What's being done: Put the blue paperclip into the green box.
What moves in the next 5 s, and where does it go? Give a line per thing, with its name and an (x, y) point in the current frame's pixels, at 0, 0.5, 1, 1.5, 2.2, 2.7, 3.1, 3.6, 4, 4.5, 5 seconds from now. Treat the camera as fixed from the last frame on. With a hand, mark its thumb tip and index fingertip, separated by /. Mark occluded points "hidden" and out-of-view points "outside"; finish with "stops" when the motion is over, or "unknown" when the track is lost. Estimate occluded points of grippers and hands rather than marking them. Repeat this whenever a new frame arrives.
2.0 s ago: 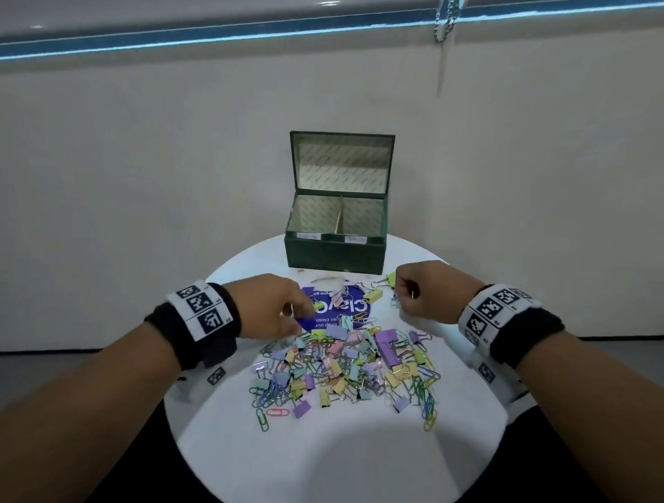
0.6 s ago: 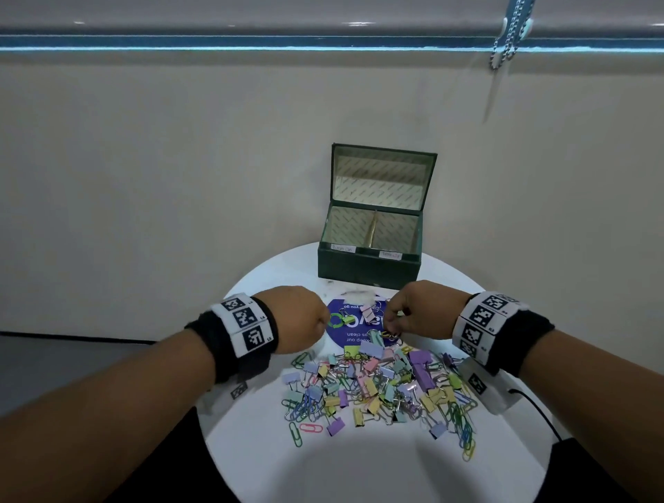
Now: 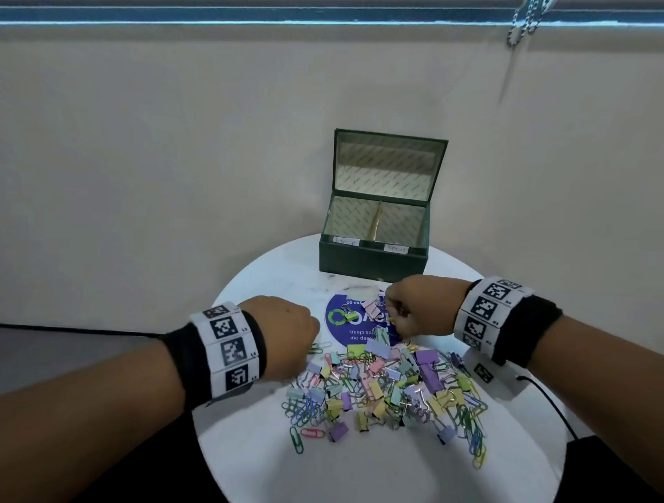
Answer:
left hand: (299, 347)/(295, 342) (342, 266)/(334, 274) (403, 224)/(404, 207) (369, 330)/(380, 306) (331, 348)/(331, 339) (327, 310)/(334, 312) (330, 310)/(330, 310) (341, 305)/(338, 308) (357, 253)/(352, 263) (390, 234)/(379, 238) (411, 329)/(407, 303)
right hand: (398, 323)/(399, 321) (423, 219)/(400, 204) (428, 304)/(414, 309) (406, 322)/(396, 314) (415, 323)/(399, 341) (409, 347)/(411, 345) (405, 342)/(407, 340) (413, 223)/(415, 230) (426, 248)/(412, 246) (459, 348)/(445, 348) (455, 332)/(445, 327)

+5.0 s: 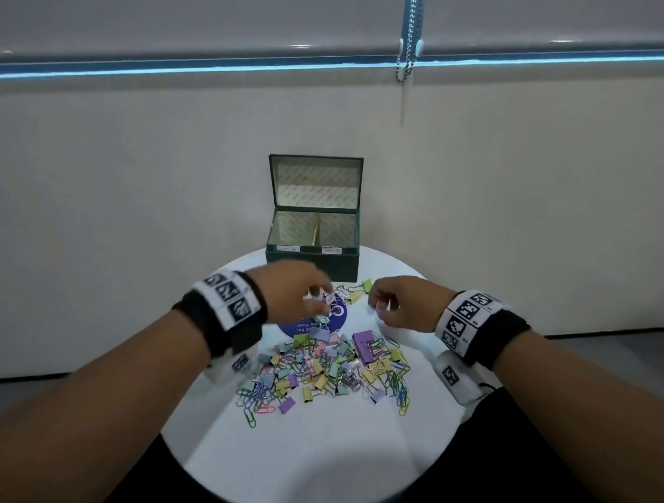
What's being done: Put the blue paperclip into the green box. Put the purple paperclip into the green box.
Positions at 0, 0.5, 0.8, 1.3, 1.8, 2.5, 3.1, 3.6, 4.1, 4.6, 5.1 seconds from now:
green paperclip: (249, 417) (249, 417) (249, 417) (260, 410) (273, 353) (288, 286) hidden hidden hidden hidden hidden
left hand: (337, 311)/(336, 292) (284, 350)/(298, 330) (261, 353)/(258, 353) (264, 401)/(271, 398) (264, 341)/(261, 346) (283, 278)/(299, 274) (313, 232)/(318, 217) (266, 402)/(292, 384) (289, 391)/(287, 396) (253, 380)/(239, 375) (251, 382)/(252, 381)
right hand: (380, 312)/(372, 309) (385, 333)/(374, 333) (391, 309)/(375, 313) (388, 329)/(390, 338) (395, 397)/(384, 396) (360, 257)/(363, 251) (339, 221)/(330, 220) (417, 355)/(403, 349) (417, 330)/(408, 336) (410, 363)/(420, 367) (395, 293)/(410, 281)

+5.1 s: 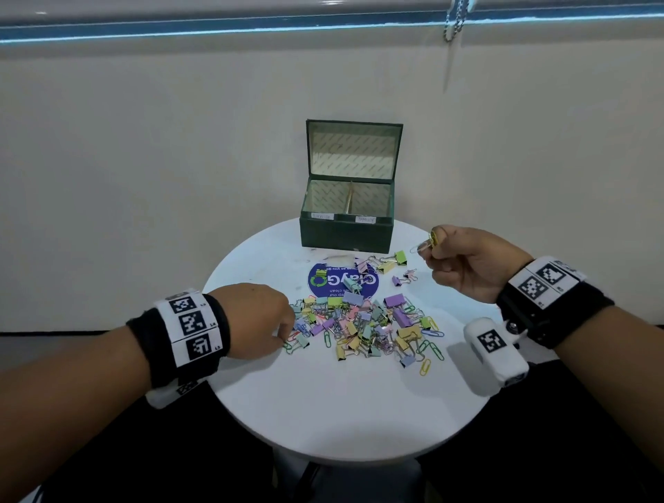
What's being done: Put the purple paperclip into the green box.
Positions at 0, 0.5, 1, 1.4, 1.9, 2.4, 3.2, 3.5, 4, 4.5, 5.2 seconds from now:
pile of colorful clips: (363, 328) (363, 328) (363, 328) (363, 328) (369, 301) (345, 287) stops
left hand: (288, 337)/(288, 337) (283, 288)/(279, 294) (355, 196)/(351, 206) (369, 223)/(372, 205) (358, 332)/(383, 307) (301, 325)/(302, 289) (285, 262)/(287, 262) (299, 286)/(282, 289) (288, 288)/(285, 289) (290, 280)/(280, 284) (323, 220)/(323, 224)
right hand: (434, 258)/(450, 246) (409, 212)/(419, 199) (397, 208)/(374, 187) (418, 295)/(415, 280) (392, 342)/(384, 301) (416, 331)/(427, 305) (418, 300)/(407, 296) (420, 263)/(420, 271) (401, 267)/(397, 269) (398, 272)/(402, 278) (381, 189)/(382, 197)

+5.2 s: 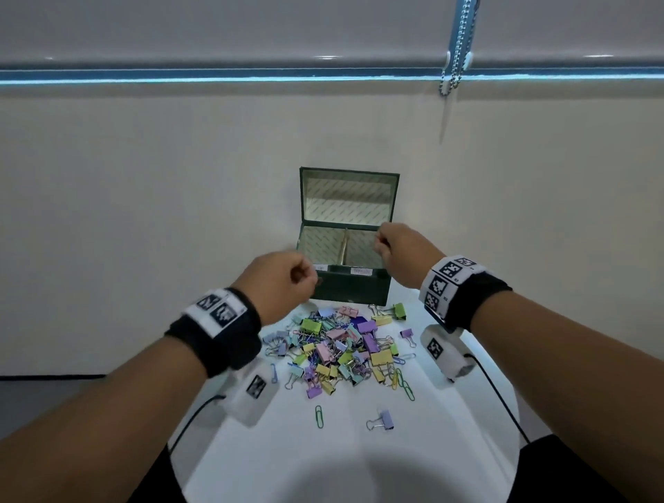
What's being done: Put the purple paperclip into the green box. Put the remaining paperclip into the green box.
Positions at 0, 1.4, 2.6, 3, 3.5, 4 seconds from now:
left hand: (316, 279)/(316, 284) (268, 364)/(280, 368) (292, 361)/(311, 370) (319, 407)/(340, 410) (360, 275)/(359, 280) (339, 247)/(363, 217)
right hand: (378, 242)/(379, 250) (402, 336)/(409, 341) (414, 331)/(420, 335) (413, 327)/(424, 341) (398, 319)/(414, 334) (401, 317)/(412, 332)

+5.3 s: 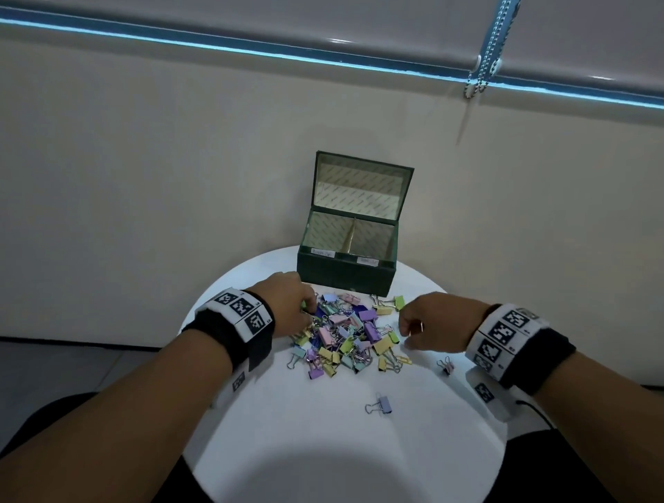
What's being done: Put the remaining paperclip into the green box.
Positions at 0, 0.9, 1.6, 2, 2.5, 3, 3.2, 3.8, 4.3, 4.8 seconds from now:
yellow paperclip: (404, 360) (421, 292) hidden hidden hidden hidden hidden hidden hidden hidden
large purple binder clip: (371, 331) (371, 331) (371, 331) (371, 331) (381, 319) hidden hidden hidden hidden (388, 314)
left hand: (315, 319)/(316, 311) (297, 311)/(309, 312) (309, 294)/(310, 297) (300, 288)/(296, 305) (300, 336)/(301, 325) (305, 339)/(297, 336) (296, 342)/(297, 336) (316, 351)/(330, 344) (315, 328)/(314, 333) (315, 340)/(313, 344)
right hand: (404, 341)/(405, 335) (422, 299)/(413, 286) (395, 316)/(386, 323) (390, 330)/(385, 328) (397, 321)/(386, 325) (392, 329)/(386, 333) (391, 328)/(384, 324) (387, 334)/(365, 326) (374, 334)/(374, 335) (390, 245)/(386, 245)

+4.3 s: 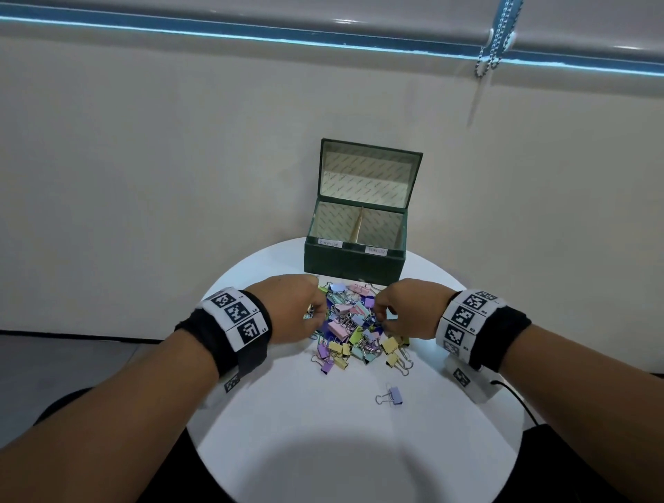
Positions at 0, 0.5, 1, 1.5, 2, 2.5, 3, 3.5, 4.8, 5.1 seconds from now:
large purple binder clip: hidden (398, 303) (399, 302) (401, 300) (405, 303) (410, 276) hidden hidden hidden hidden
left hand: (323, 318)/(323, 324) (324, 330)/(322, 335) (328, 296)/(325, 306) (377, 228)/(376, 235) (383, 235)/(395, 231) (403, 271)/(403, 278) (326, 270)/(328, 272) (312, 303)/(314, 299) (335, 306)/(351, 301) (348, 332)/(349, 321)
right hand: (383, 323)/(384, 325) (399, 233)/(395, 233) (410, 299)/(409, 305) (400, 297)/(406, 302) (411, 302)/(414, 301) (418, 282)/(419, 271) (416, 298)/(417, 302) (407, 302)/(407, 307) (367, 311)/(368, 302) (380, 298)/(381, 304)

